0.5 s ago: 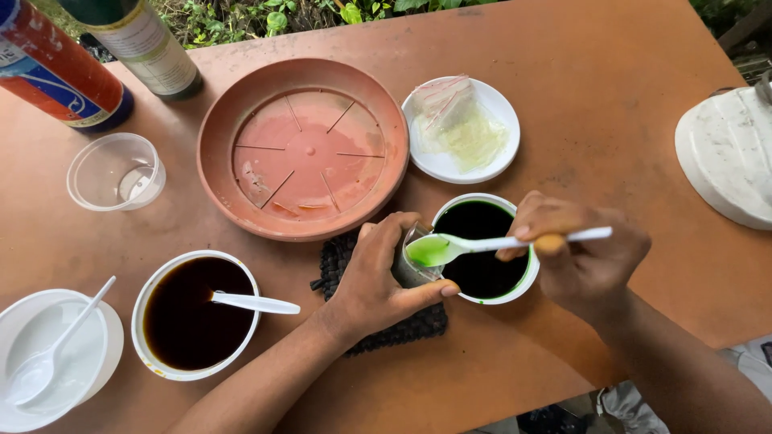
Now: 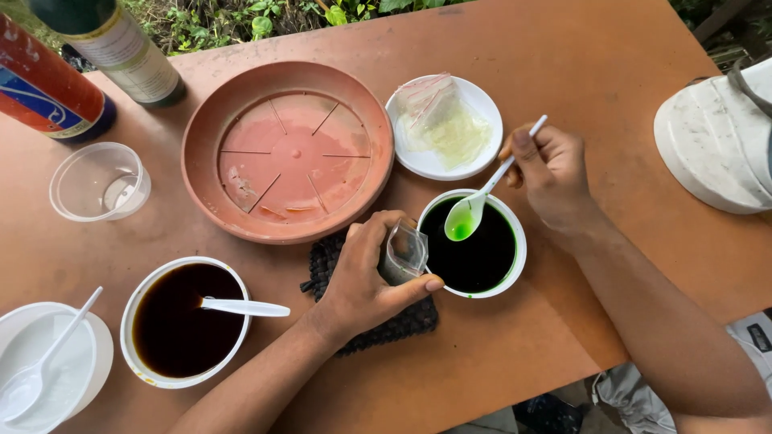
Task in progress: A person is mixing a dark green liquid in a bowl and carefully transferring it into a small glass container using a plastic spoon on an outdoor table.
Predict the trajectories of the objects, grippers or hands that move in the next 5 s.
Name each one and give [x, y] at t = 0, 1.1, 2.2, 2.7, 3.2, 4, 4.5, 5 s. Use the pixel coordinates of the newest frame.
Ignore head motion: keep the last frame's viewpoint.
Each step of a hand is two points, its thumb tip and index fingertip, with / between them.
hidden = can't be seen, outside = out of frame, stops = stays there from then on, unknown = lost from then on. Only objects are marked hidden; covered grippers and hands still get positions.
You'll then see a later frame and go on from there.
white plastic spoon with green stain: [492, 182] [493, 196] [474, 246] [495, 183] [479, 201] [482, 218] [493, 202] [497, 194]
right hand: [518, 129]/[505, 158] [509, 135]/[500, 167] [506, 245]/[485, 238] [528, 126]/[510, 158] [490, 145]/[483, 177] [476, 167]/[477, 198] [500, 142]/[494, 172] [535, 134]/[513, 167]

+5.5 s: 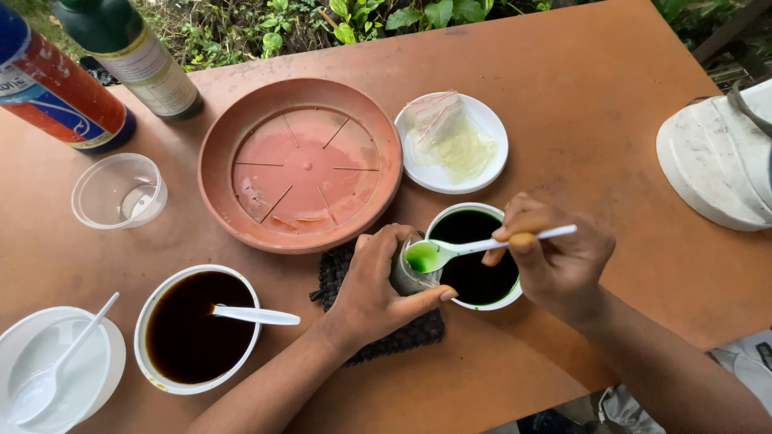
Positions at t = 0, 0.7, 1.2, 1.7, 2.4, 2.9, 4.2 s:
white plastic spoon with green stain: [487, 245] [504, 197] [485, 216] [486, 222] [485, 226] [498, 212] [506, 192]
right hand: [517, 240]/[495, 241] [534, 145]/[521, 175] [486, 171]/[485, 201] [486, 172]/[485, 203] [482, 180]/[484, 210] [511, 158]/[502, 190] [534, 147]/[523, 166]

